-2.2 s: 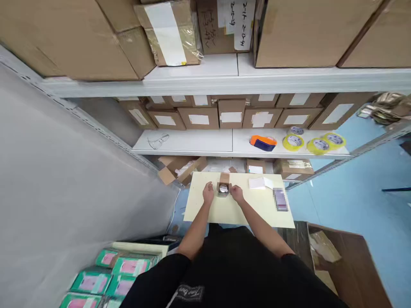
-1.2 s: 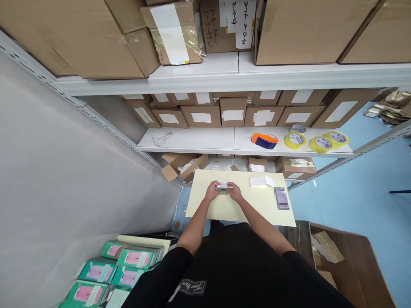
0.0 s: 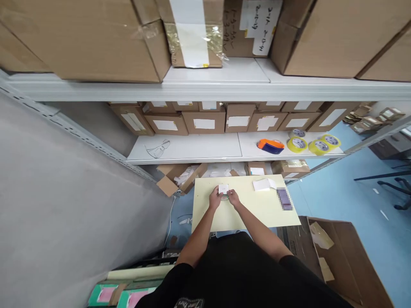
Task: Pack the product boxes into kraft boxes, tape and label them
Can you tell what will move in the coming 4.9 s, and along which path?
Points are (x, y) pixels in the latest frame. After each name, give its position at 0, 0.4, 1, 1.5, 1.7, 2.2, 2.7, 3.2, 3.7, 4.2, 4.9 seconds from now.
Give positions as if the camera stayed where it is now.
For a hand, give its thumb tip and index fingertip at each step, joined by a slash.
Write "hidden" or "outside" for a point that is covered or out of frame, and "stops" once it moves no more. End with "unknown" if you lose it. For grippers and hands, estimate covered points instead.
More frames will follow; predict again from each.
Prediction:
small green and white product box: (223, 190) (201, 183) stops
orange and blue tape dispenser: (270, 146) (270, 146) (270, 146) (266, 145) (263, 145) (252, 186) (267, 207) (271, 209) stops
left hand: (224, 193)/(221, 185) (200, 185)/(197, 177) (230, 174)/(227, 165) (243, 191)/(238, 182) (238, 207)/(233, 199) (248, 201)/(247, 192) (238, 229)/(236, 218) (221, 245)/(215, 234) outside outside unknown
right hand: (225, 190)/(226, 193) (202, 187)/(202, 184) (259, 175)/(261, 166) (268, 150)/(267, 141) (268, 152)/(265, 147) (259, 193)/(255, 186) (271, 214)/(268, 207) (248, 219)/(245, 205) (214, 268)/(205, 249) outside outside

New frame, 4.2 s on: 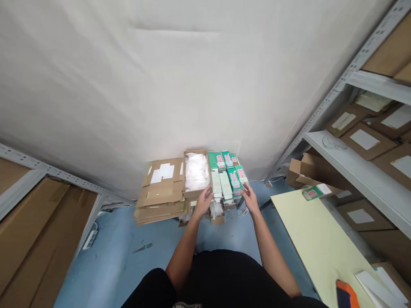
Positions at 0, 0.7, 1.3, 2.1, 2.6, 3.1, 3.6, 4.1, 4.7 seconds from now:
kraft cardboard box with white labels: (163, 178) (162, 184) (157, 180) (169, 150) (256, 169) (317, 204) (329, 213) (340, 225) (357, 235)
right hand: (242, 190)/(244, 182) (169, 196)/(171, 188) (168, 197)/(171, 187) (189, 178)/(193, 170) (272, 201)/(276, 194) (318, 248)/(323, 246) (306, 238)/(315, 233) (333, 244)/(333, 243) (367, 274)/(366, 272)

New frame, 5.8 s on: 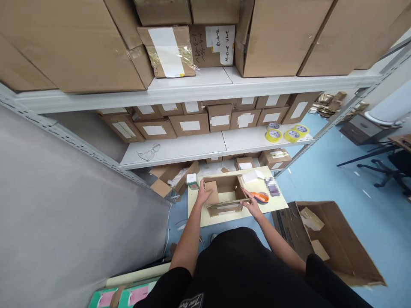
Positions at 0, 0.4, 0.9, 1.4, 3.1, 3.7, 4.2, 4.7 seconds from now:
kraft cardboard box with white labels: (225, 195) (222, 195) (222, 196) (223, 195) (227, 196) (231, 196) (237, 195) (235, 193)
left hand: (213, 187)/(204, 177) (207, 186)/(207, 181) (206, 186)/(208, 180) (209, 189)/(209, 183) (216, 192)/(210, 185) (221, 192)/(213, 187) (225, 192)/(219, 187) (226, 192)/(220, 188)
right hand: (241, 201)/(242, 189) (238, 199)/(238, 195) (235, 198)/(236, 192) (238, 198)/(246, 190) (237, 196)/(239, 192) (255, 186)/(255, 180) (260, 204)/(259, 201) (267, 191)/(266, 187)

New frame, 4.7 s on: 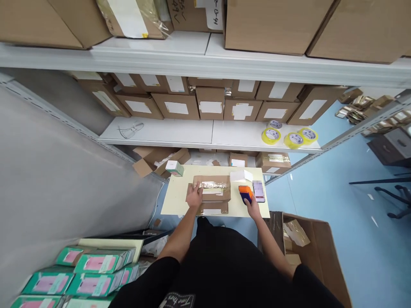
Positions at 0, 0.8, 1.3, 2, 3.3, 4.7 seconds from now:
orange and blue tape dispenser: (246, 194) (221, 189) (219, 193) (223, 190) (224, 188) (261, 188)
left hand: (202, 188)/(198, 182) (204, 183)/(206, 184) (212, 178)/(211, 178) (189, 178)/(188, 177) (193, 189)/(191, 188) (201, 197)/(201, 182)
right hand: (246, 198)/(248, 193) (220, 193)/(221, 189) (218, 197)/(219, 191) (222, 192)/(227, 194) (222, 189)/(229, 188) (257, 188)/(266, 190)

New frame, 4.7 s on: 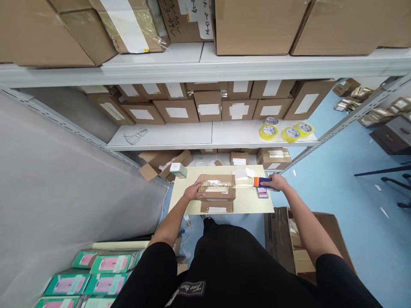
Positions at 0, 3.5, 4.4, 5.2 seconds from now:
orange and blue tape dispenser: (263, 182) (251, 205) stops
right hand: (259, 183)/(267, 184) (230, 192)/(232, 180) (223, 189)/(220, 183) (211, 204)/(207, 197)

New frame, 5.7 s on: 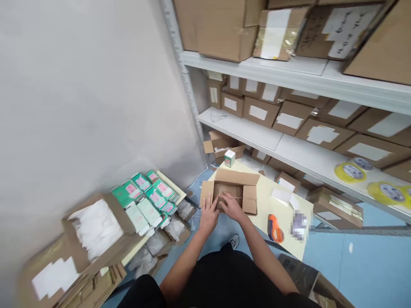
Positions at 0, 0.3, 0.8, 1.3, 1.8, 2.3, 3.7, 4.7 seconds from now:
kraft cardboard box with white labels: (231, 192) (195, 211) (104, 286) outside (99, 303) (92, 305) (236, 205) (242, 178)
piece of white packing material: hidden hidden hidden hidden (109, 241) (92, 237) (228, 208) (235, 172)
left hand: (217, 213)/(222, 214) (182, 240)/(188, 241) outside outside outside outside (218, 221)/(219, 222) (223, 162)/(225, 154)
right hand: (223, 203)/(219, 197) (197, 219)/(194, 213) (134, 264)/(135, 242) (106, 266)/(103, 250) (114, 249)/(110, 242) (95, 240)/(93, 239) (251, 210)/(255, 196) (233, 156)/(235, 155)

